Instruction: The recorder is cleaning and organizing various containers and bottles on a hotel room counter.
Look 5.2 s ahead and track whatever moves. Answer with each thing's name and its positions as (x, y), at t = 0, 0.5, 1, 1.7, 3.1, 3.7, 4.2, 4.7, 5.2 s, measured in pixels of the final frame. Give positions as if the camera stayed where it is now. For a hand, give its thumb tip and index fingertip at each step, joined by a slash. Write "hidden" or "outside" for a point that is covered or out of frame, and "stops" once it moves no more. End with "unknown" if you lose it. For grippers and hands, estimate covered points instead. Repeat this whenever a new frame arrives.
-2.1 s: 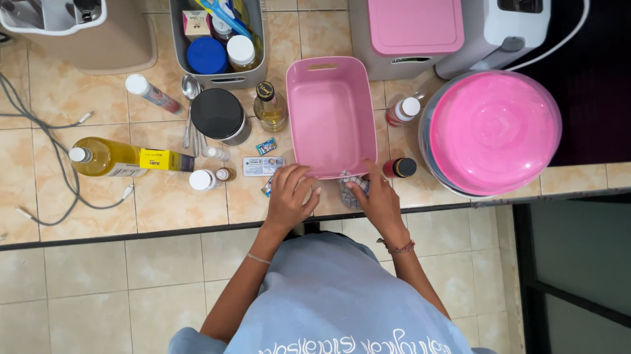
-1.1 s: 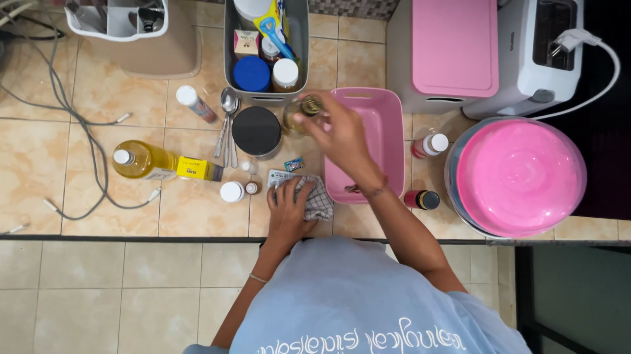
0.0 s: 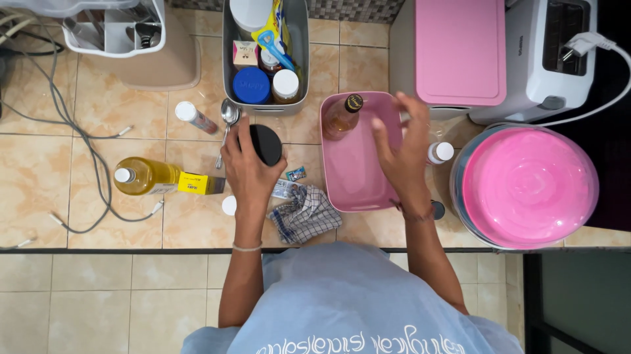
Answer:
large jar with black lid: (261, 147) (353, 164) (362, 165) (338, 163) (351, 159) stops
bottle of yellow liquid: (146, 176) (146, 176) (146, 176) (132, 182) (401, 124) (371, 113) stops
red bottle with white cap: (440, 152) (440, 152) (440, 152) (440, 152) (440, 152) (440, 152) (424, 149) (384, 148) (373, 147)
left hand: (281, 156)/(245, 114) (379, 179)/(345, 118) (379, 200)/(364, 143) (157, 182)/(100, 175) (347, 183)/(373, 157) (342, 184)/(371, 158) (343, 181)/(371, 155) (347, 181)/(370, 156) (348, 178)/(369, 155)
right hand: (369, 126)/(398, 94) (347, 196)/(379, 137) (350, 190)/(375, 146) (417, 191)/(431, 146) (380, 146)/(422, 94) (367, 143)/(382, 93) (434, 149)/(434, 141) (392, 161)/(392, 138) (398, 171)/(400, 150)

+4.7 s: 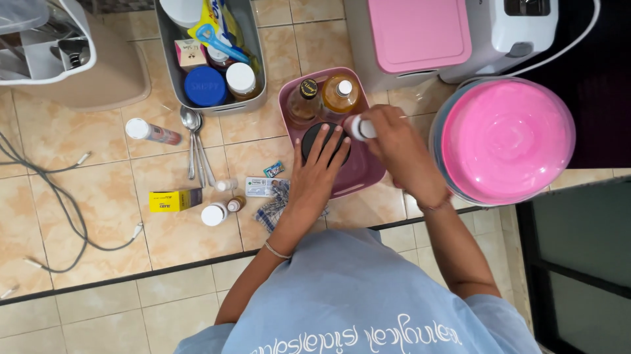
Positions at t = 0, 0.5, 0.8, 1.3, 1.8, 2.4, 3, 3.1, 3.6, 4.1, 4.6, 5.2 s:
red bottle with black cap: (405, 181) (405, 181) (407, 176) (405, 172) (370, 159) (360, 154) stops
yellow and blue box: (175, 201) (175, 201) (175, 201) (175, 201) (175, 201) (175, 201) (160, 225) (165, 244) (365, 190) (368, 181) (362, 175) (362, 177)
left hand: (328, 168)/(347, 138) (328, 165)/(346, 138) (323, 169)/(348, 138) (327, 167)/(350, 137) (289, 195)/(286, 182) (175, 215)/(121, 201) (174, 237)/(128, 240) (183, 249)/(123, 252) (386, 216)/(362, 182) (315, 180)/(300, 165) (175, 205)/(164, 204) (233, 231)/(205, 209)
right hand: (369, 142)/(365, 117) (377, 151)/(375, 129) (418, 186)/(411, 162) (420, 178)/(410, 166) (376, 171)/(373, 148) (371, 164)/(372, 149) (385, 164)/(386, 154) (397, 170)/(398, 160) (374, 214)/(372, 170) (372, 193)/(369, 164) (361, 189)/(360, 170) (238, 212)/(203, 201)

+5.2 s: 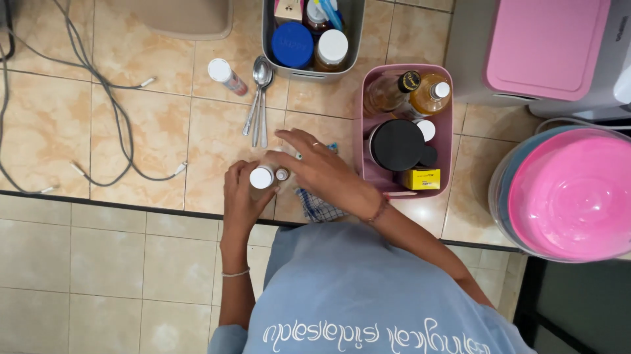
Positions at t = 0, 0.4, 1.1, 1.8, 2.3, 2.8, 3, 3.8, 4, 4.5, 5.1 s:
white-capped pill bottle: (262, 177) (258, 175) (321, 164) (329, 169) (454, 168) (380, 115) (398, 123) (408, 181) (406, 184) (399, 179) (390, 181)
small brown bottle: (282, 174) (276, 171) (380, 182) (373, 174) stops
left hand: (277, 190)/(257, 161) (272, 181)/(253, 162) (338, 177)/(317, 144) (345, 181)/(330, 149) (414, 183)/(405, 140) (343, 157)/(338, 140) (347, 153)/(347, 141) (369, 168)/(370, 157) (368, 167)/(369, 158) (367, 168)/(368, 159) (371, 165)/(363, 145)
right hand: (298, 174)/(271, 154) (280, 180)/(274, 165) (389, 191)/(393, 178) (407, 190)/(407, 168) (443, 182)/(473, 150) (378, 135)/(389, 103) (397, 145)/(414, 109) (405, 197)/(417, 176) (404, 201)/(415, 181) (401, 195)/(404, 179) (398, 196)/(396, 185)

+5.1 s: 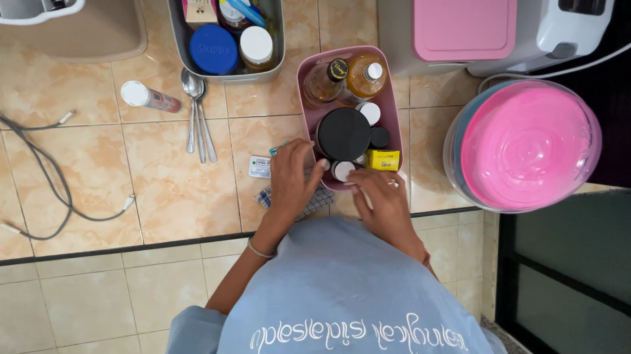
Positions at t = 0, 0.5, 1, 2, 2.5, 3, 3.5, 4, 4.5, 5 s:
white-capped tablet tube: (150, 97) (150, 97) (288, 165) (352, 104) stops
white blister pack: (260, 167) (260, 167) (260, 167) (260, 167) (269, 169) (276, 171) (326, 212) (386, 184) (370, 192) hidden
small blue sachet: (275, 150) (275, 150) (275, 150) (275, 150) (275, 150) (253, 157) (281, 169) (321, 186) (383, 196) hidden
left hand: (323, 162)/(311, 144) (189, 127)/(128, 130) (289, 159)/(273, 136) (256, 151)/(211, 132) (290, 155)/(280, 133) (277, 179)/(267, 157) (332, 224)/(321, 207) (324, 189)/(316, 171) (347, 202)/(337, 184) (303, 213)/(297, 187)
right hand: (355, 189)/(350, 179) (402, 174)/(419, 159) (352, 190)/(372, 155) (342, 113)/(353, 74) (395, 141)/(413, 97) (425, 170)/(462, 137) (335, 218)/(331, 200) (383, 198)/(378, 177) (394, 195)/(392, 185) (399, 191)/(400, 177)

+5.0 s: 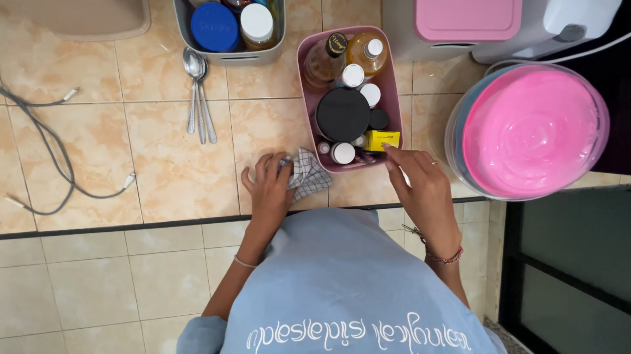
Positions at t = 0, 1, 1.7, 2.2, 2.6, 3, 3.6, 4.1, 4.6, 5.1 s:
pink plastic basket: (349, 99) (349, 99) (345, 103) (352, 40) outside outside outside stops
checkered cloth: (306, 175) (240, 168) (259, 160) (259, 160) (272, 147) (276, 146) (328, 148) (329, 139) (327, 133) (281, 123)
bunch of metal spoons: (198, 93) (198, 93) (198, 93) (198, 93) (198, 93) (198, 93) (198, 93) (177, 68) outside outside
left hand: (296, 194)/(290, 167) (228, 174)/(223, 160) (328, 178)/(307, 142) (322, 131)/(300, 95) (296, 133)/(283, 109) (284, 143)/(262, 117) (247, 127)/(239, 118) (177, 75)/(175, 75) (4, 126)/outside outside
right hand: (388, 164)/(388, 149) (303, 201)/(295, 191) (342, 191)/(353, 173) (350, 107)/(355, 103) (346, 37)/(347, 31) (343, 40)/(345, 18) (341, 150)/(350, 123) (335, 163)/(346, 141) (332, 154)/(342, 138) (277, 140)/(275, 113)

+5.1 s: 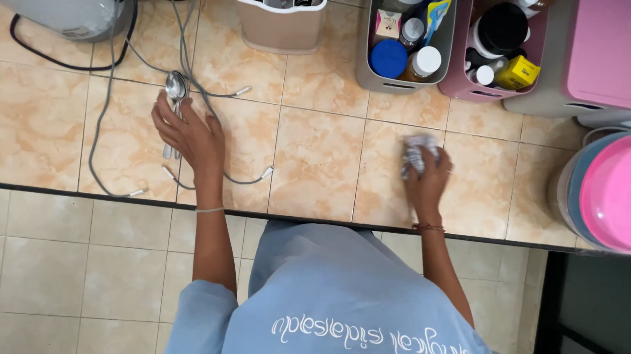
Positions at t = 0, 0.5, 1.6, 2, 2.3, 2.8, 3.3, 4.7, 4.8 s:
checkered cloth: (419, 155) (321, 153) (493, 254) (460, 215) (432, 206) (465, 203) (433, 208) (485, 220) (521, 218)
bunch of metal spoons: (175, 111) (181, 124) stops
gray basket of groceries: (406, 43) (406, 43) (406, 43) (406, 43) (404, 55) (396, 116) (428, 146) stops
yellow Indomilk pouch: (436, 18) (436, 18) (436, 18) (436, 18) (436, 18) (436, 18) (436, 18) (416, 167) (400, 154)
left hand: (207, 118)/(186, 103) (260, 151)/(253, 141) (308, 150)/(310, 143) (380, 107)/(391, 85) (377, 107)/(383, 103) (353, 176)/(361, 170) (413, 178)/(405, 156) (424, 207)/(431, 181) (412, 198)/(420, 178)
right hand: (413, 169)/(421, 147) (329, 171)/(316, 155) (487, 260)/(503, 251) (458, 227)/(473, 209) (441, 213)/(448, 200) (517, 205)/(477, 173) (483, 215)/(446, 190) (472, 222)/(485, 202) (496, 220)/(507, 209)

